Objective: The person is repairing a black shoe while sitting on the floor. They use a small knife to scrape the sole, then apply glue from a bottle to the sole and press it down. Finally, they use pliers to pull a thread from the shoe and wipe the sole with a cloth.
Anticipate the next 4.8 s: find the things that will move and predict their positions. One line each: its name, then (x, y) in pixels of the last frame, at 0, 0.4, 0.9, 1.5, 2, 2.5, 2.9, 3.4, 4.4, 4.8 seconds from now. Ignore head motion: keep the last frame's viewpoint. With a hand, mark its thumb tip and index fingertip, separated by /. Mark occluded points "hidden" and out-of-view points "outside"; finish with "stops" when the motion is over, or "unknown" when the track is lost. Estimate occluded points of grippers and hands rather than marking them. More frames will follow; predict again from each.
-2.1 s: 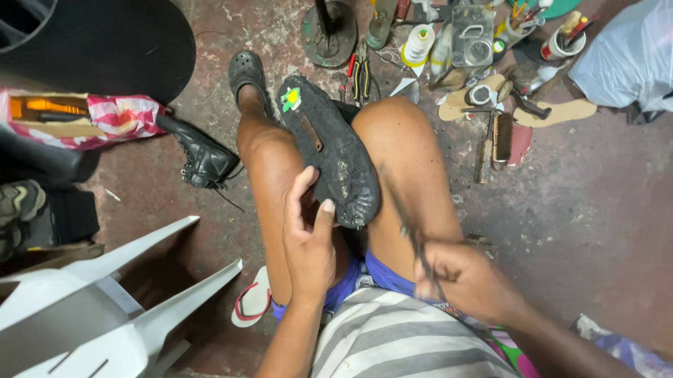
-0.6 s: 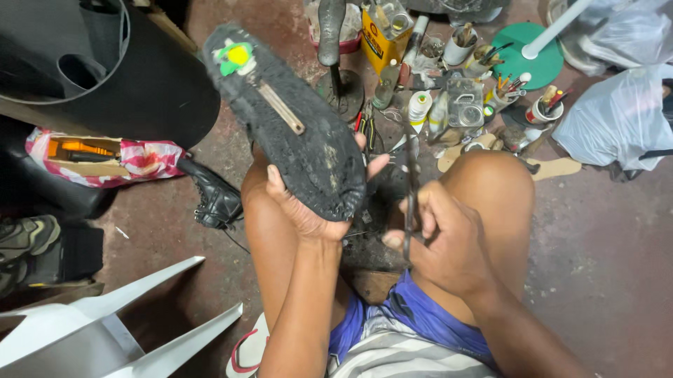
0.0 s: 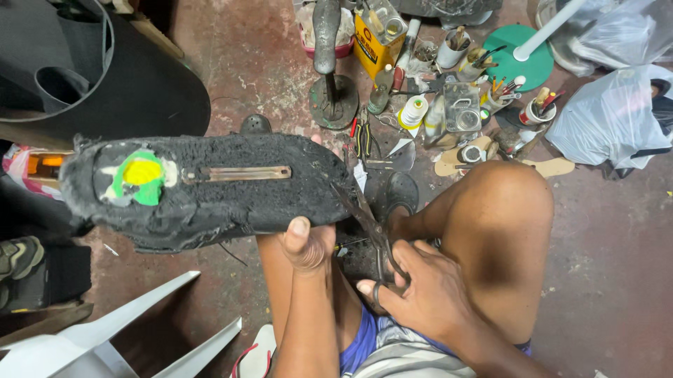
black boot with stripped sole: (208, 189) (184, 194) (185, 202) (223, 187) (213, 198) (253, 180) (258, 173) (289, 157) (319, 147) (314, 160)
large metal scissors: (373, 229) (359, 223) (354, 217) (369, 225) (370, 213) (394, 187) (570, 164) hidden hidden hidden
left hand: (305, 216)/(280, 144) (278, 227)/(261, 150) (285, 231)/(261, 155) (267, 223)/(266, 155) (294, 233)/(270, 156) (245, 210)/(267, 155) (238, 206)/(276, 154) (265, 188)/(309, 141) (291, 167)/(342, 147) (326, 176)/(343, 162)
right hand: (366, 287)/(402, 275) (361, 279)/(396, 268) (352, 281)/(390, 264) (365, 283)/(398, 266) (357, 280)/(398, 258) (421, 259)/(414, 263) (544, 217)/(535, 226) (466, 234)/(465, 242) (486, 183)/(475, 183) (490, 229)/(488, 220)

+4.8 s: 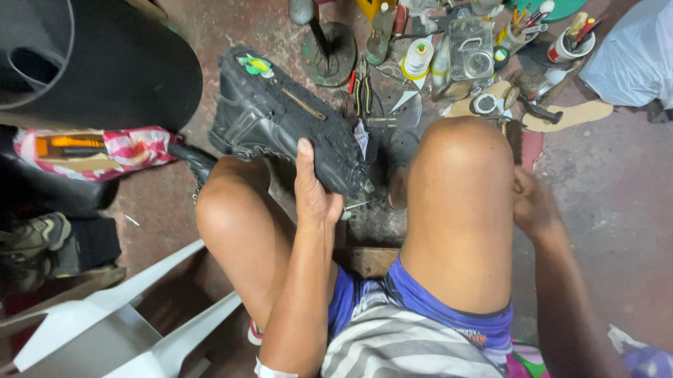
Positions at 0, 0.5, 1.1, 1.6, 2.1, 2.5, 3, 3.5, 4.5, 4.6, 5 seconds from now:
black boot with stripped sole: (286, 124) (280, 128) (310, 126) (282, 145) (281, 140) (276, 135) (272, 130) (275, 133) (250, 142) (260, 128) (276, 156)
large metal scissors: hidden hidden hidden (489, 175) (482, 168) (465, 158) (465, 158) (465, 158) (465, 158) (468, 163) (479, 181)
left hand: (298, 142)/(322, 123) (307, 136)/(307, 132) (309, 135)/(318, 132) (280, 149)/(293, 142) (276, 143)/(294, 138) (276, 136)/(290, 133) (275, 126)/(286, 124) (274, 137)/(288, 135) (253, 144)/(265, 140) (260, 137)/(273, 133) (267, 108)/(267, 109)
right hand: (498, 185)/(497, 176) (498, 210)/(503, 201) (482, 226)/(485, 219) (465, 214)/(475, 215) (458, 197)/(467, 198) (440, 166)/(446, 171) (480, 170)/(485, 165) (455, 158)/(457, 151) (389, 137)/(386, 127) (423, 144)/(422, 139) (486, 204)/(489, 202)

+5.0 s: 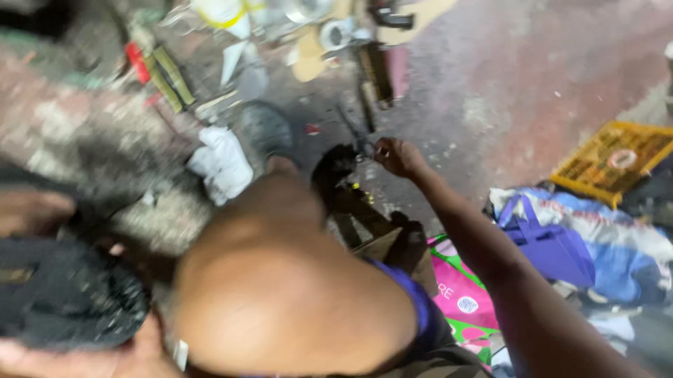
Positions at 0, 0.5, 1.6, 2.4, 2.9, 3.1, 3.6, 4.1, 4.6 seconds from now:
black boot with stripped sole: (68, 294) (75, 227) (88, 162) (115, 164) stops
small grey cloth wad: hidden hidden hidden hidden hidden (253, 151) (333, 142) (334, 150) (265, 81)
small uncapped glass bottle: outside outside outside outside outside outside outside (154, 4) (213, 98)
left hand: outside (49, 267)/(71, 229) (141, 166)/(134, 182) (226, 150)/(205, 127) (170, 264)/(89, 247) (260, 224)/(179, 168) (166, 89)/(154, 84) (185, 26)/outside (236, 118)/(201, 91)
right hand: (374, 155)/(376, 148) (354, 179)/(353, 155) (365, 171)/(365, 169) (217, 151)/(208, 142) (142, 219)/(107, 198) (277, 148)/(246, 118) (333, 140)/(327, 135) (334, 151)/(329, 153) (260, 84)/(257, 72)

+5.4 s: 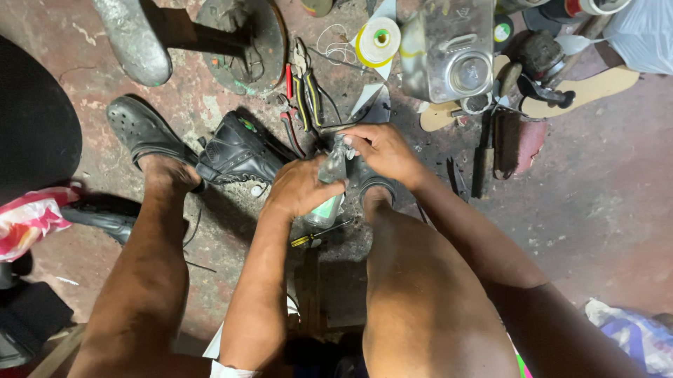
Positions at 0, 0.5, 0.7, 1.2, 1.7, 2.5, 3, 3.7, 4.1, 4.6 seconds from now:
black boot with stripped sole: (242, 153) (242, 153) (242, 153) (242, 153) (242, 153) (226, 201) outside (152, 351) (174, 309) (200, 323)
small grey cloth wad: (348, 145) (333, 142) (361, 125) (412, 182) (411, 179) (589, 236) outside outside outside outside
small uncapped glass bottle: (331, 176) (331, 165) (326, 118) (312, 42) (302, 68) stops
left hand: (346, 188)/(327, 166) (347, 170)/(322, 137) (343, 134)/(310, 92) (330, 59)/(296, 20) (272, 99)/(257, 88) (217, 215)/(245, 187) outside/(301, 369) outside/(199, 296) outside/(219, 274) (152, 341)/(230, 297)
right hand: (347, 140)/(339, 132) (341, 142)/(331, 128) (371, 120)/(363, 107) (418, 180)/(411, 172) (416, 176)/(409, 168) (622, 238)/(624, 235) outside outside outside outside

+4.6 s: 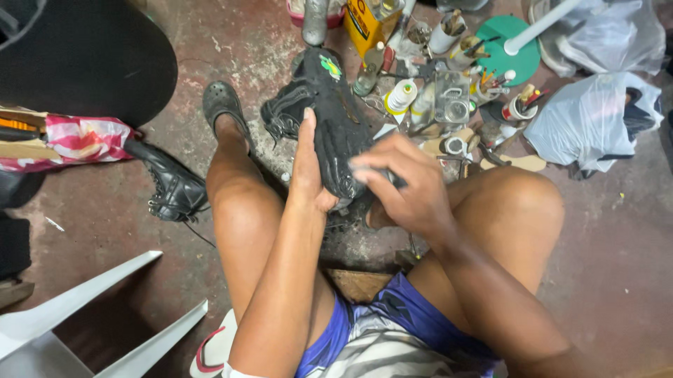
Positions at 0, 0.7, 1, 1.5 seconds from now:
black boot with stripped sole: (326, 121) (338, 109) (329, 114) (329, 123)
small grey cloth wad: (361, 171) (394, 156) (361, 197) (364, 167)
left hand: (304, 114)/(346, 115) (286, 130)/(345, 113) (285, 138)/(348, 108) (284, 135)/(332, 113)
right hand: (359, 180)/(356, 168) (399, 161)/(401, 147) (366, 192)/(366, 183) (370, 165)/(369, 155)

